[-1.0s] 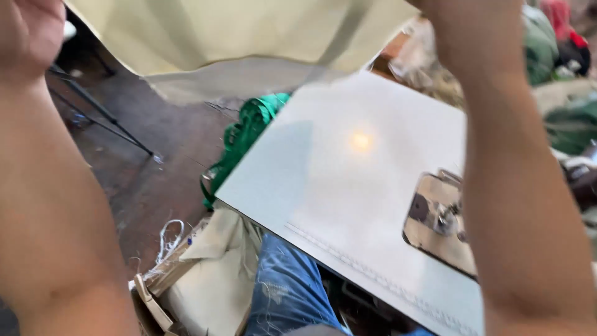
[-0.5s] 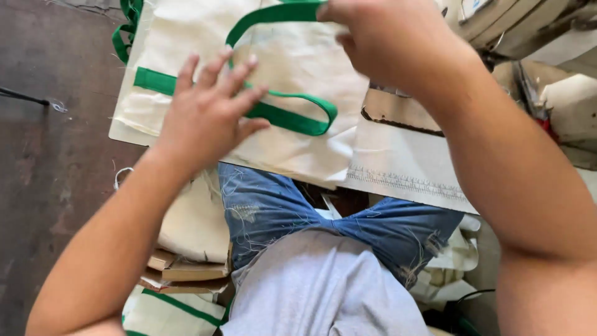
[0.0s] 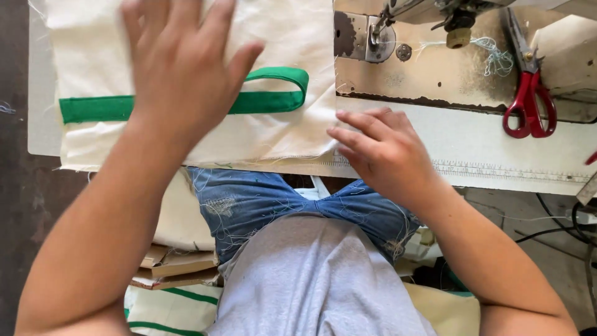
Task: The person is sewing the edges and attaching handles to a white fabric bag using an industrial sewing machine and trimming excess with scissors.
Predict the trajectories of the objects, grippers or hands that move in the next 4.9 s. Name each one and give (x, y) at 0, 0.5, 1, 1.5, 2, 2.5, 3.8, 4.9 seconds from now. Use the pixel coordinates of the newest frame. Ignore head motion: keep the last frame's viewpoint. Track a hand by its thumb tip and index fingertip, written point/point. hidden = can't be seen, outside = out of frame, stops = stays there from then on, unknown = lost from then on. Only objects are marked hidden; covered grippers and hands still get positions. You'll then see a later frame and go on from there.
white fabric bag with green handles: (205, 51) (192, 53) (213, 64) (207, 73) (219, 92) (224, 97) (250, 94) (243, 99)
left hand: (261, 42)/(229, 3) (315, 56)/outside outside outside (327, 3)/outside outside (232, 57)/(212, 11) (229, 50)/(200, 2)
right hand: (338, 143)/(330, 131) (334, 152)/(319, 135) (332, 211)/(328, 197) (309, 194)/(299, 193) (316, 197)/(305, 192) (309, 208)/(303, 200) (359, 112)/(372, 67) (358, 93)/(378, 29)

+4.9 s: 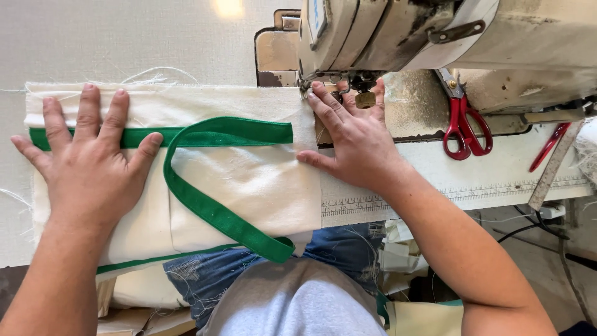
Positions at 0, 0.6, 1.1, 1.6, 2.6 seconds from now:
white fabric bag with green handles: (179, 182) (181, 173) (190, 186) (190, 176) (182, 162)
left hand: (158, 137)/(123, 93) (144, 128)/(85, 82) (129, 163)/(73, 143) (140, 164)/(69, 135) (301, 174)/(296, 106)
right hand: (297, 156)/(306, 91) (351, 191)/(344, 173) (306, 252)/(295, 244) (304, 254)/(296, 247) (308, 230)/(308, 208)

